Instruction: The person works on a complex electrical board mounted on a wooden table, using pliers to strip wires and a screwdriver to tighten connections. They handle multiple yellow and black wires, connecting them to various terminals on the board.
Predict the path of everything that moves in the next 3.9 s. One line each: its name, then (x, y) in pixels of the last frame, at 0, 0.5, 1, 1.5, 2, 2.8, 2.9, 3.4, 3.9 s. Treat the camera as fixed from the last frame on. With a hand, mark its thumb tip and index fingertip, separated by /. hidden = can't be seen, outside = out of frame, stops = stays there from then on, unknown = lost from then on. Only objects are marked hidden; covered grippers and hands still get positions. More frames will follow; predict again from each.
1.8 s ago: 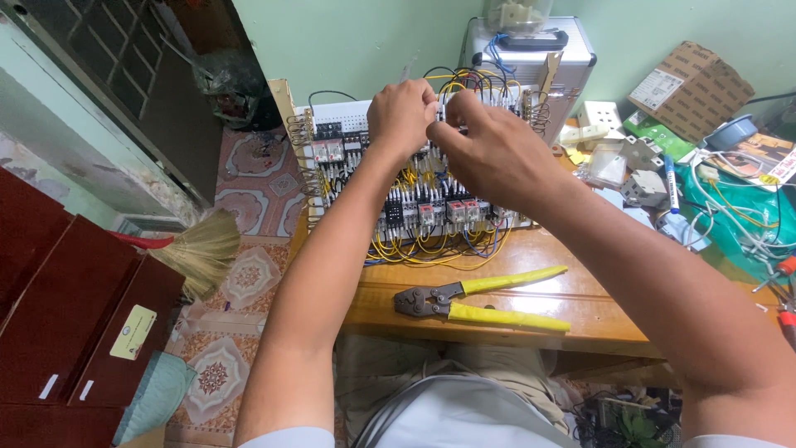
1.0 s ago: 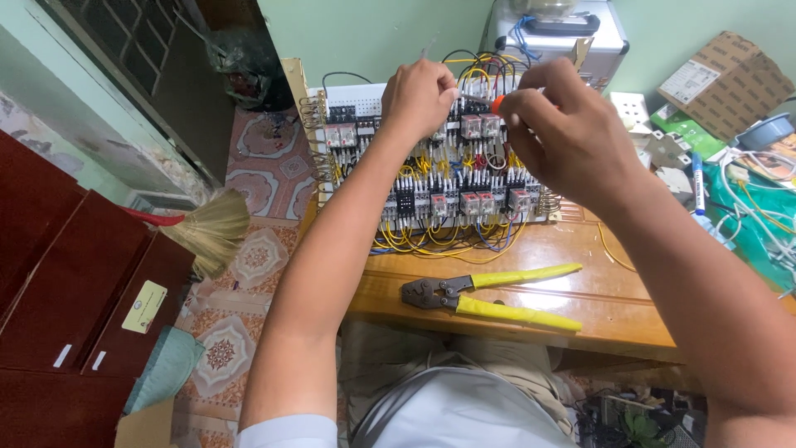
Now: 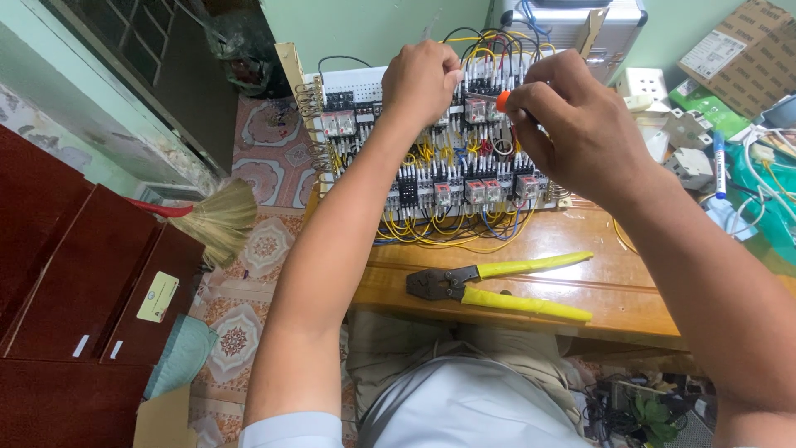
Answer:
orange and blue screwdriver: (502, 102) (499, 106) (493, 108) (480, 116) hidden hidden hidden hidden hidden
right hand: (521, 106)/(519, 102) (513, 110)/(514, 105) (505, 111)/(511, 113) (486, 133)/(474, 125) (467, 118)/(475, 95) (466, 126)/(488, 109) (476, 117)/(479, 109) (492, 118)/(489, 121) (493, 120)/(492, 122)

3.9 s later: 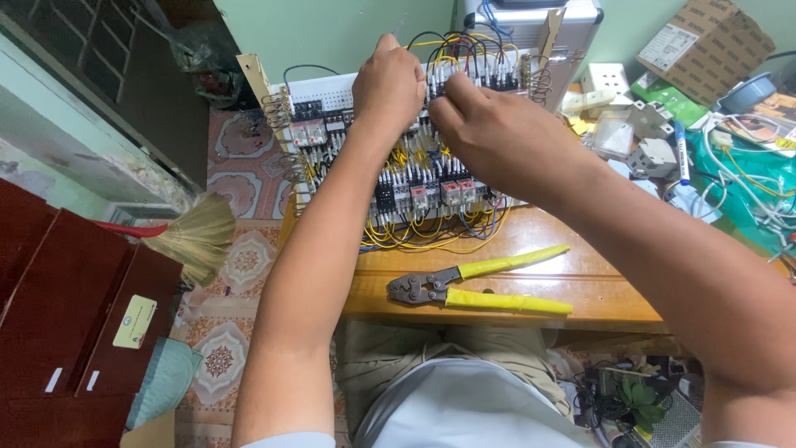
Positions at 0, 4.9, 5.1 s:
left hand: (416, 80)/(415, 91) (429, 92)/(425, 103) (427, 84)/(423, 98)

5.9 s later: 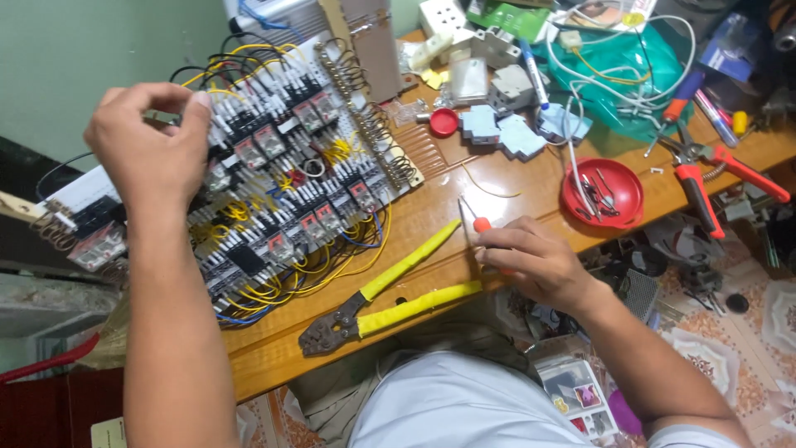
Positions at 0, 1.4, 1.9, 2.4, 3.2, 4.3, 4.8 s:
short yellow wire: (488, 188) (444, 212) (413, 226) (400, 233) hidden (424, 207) (357, 232)
white cable: (603, 81) (603, 81) (603, 81) (609, 69) (596, 79) (592, 109) (596, 110)
left hand: (201, 92)/(191, 96) (430, 221)/(442, 215) (411, 228)/(410, 230) (411, 236)/(415, 240) (424, 250)/(423, 249) (417, 203)/(424, 201) (358, 238)/(368, 222)
right hand: (497, 267)/(480, 254) (675, 168)/(676, 161) (679, 123)/(652, 117) (636, 93)/(642, 94) (593, 24)/(598, 16) (593, 67)/(592, 57) (644, 29)/(635, 28)

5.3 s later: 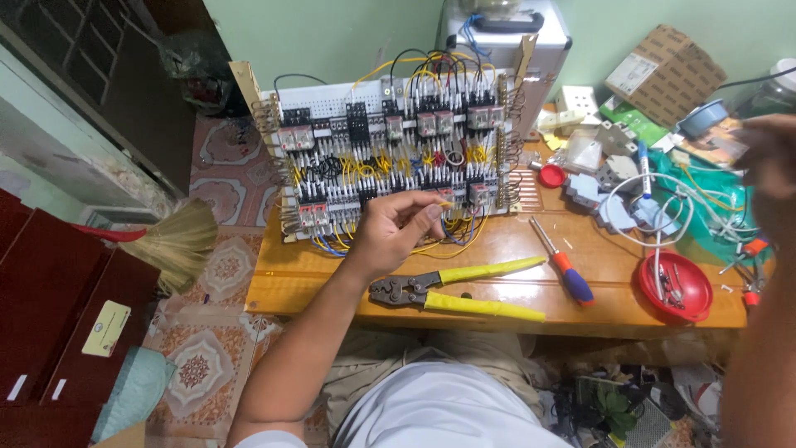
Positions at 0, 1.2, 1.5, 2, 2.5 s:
short yellow wire: (443, 205) (474, 235) (472, 239) (489, 270) (396, 256)
small white wire sleeve: hidden (488, 233) (480, 238) (494, 270) (401, 258)
left hand: (440, 208)/(450, 205) (469, 235)/(481, 233) (470, 239)/(482, 240) (485, 271)/(494, 272) (393, 264)/(402, 266)

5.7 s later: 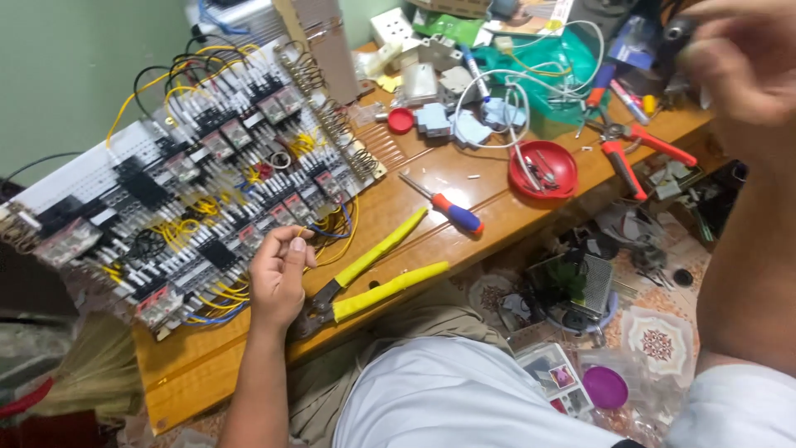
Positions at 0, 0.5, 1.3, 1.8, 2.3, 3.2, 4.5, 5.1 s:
short yellow wire: (302, 233) (322, 227) (214, 337) (137, 414) (119, 444) outside (146, 436) (112, 444)
red-handled pliers: (627, 147) (617, 147) (317, 314) (177, 390) (176, 406) (172, 429) outside (185, 401)
left hand: (298, 241)/(307, 235) (317, 227)/(329, 226) (150, 383)/(165, 364) (149, 403)/(163, 390) (126, 430)/(152, 424) outside (136, 445)/(160, 427) outside/(107, 434)
right hand: (685, 53)/(690, 37) (611, 173)/(633, 127) (370, 305)/(309, 265) (226, 386)/(157, 374) (226, 397)/(152, 394) (210, 426)/(133, 422) (192, 438)/(136, 418) (200, 379)/(203, 384)

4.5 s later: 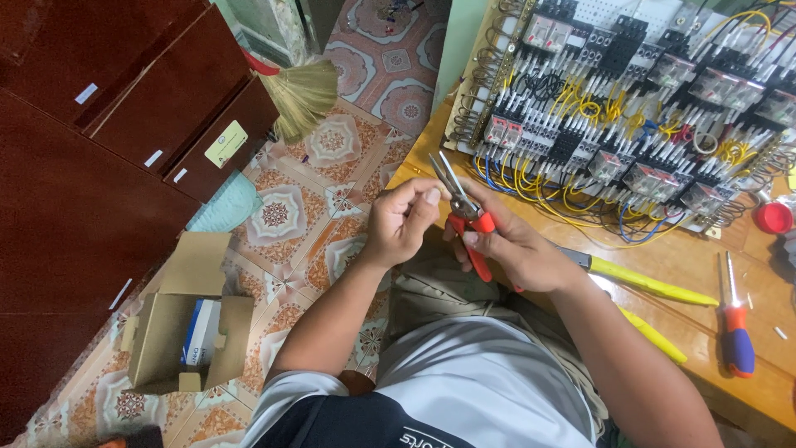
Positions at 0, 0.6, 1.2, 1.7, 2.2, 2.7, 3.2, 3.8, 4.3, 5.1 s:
short yellow wire: (438, 195) (414, 174) (456, 201) (736, 238) (751, 252) (739, 255) (733, 251) (730, 248) (741, 244) (787, 276)
red-handled pliers: (470, 218) (465, 204) outside outside outside outside stops
left hand: (432, 193)/(446, 200) (394, 174)/(416, 164) (462, 171)/(465, 179) (736, 238)/(737, 246) (753, 255)/(759, 258) (744, 255)/(750, 263) (739, 252)/(741, 261) (733, 250)/(736, 257) (735, 246)/(745, 253) (793, 279)/outside
right hand: (466, 234)/(448, 179) (460, 199)/(446, 201) outside outside outside outside (776, 190)/(778, 184) (791, 188)/outside outside outside

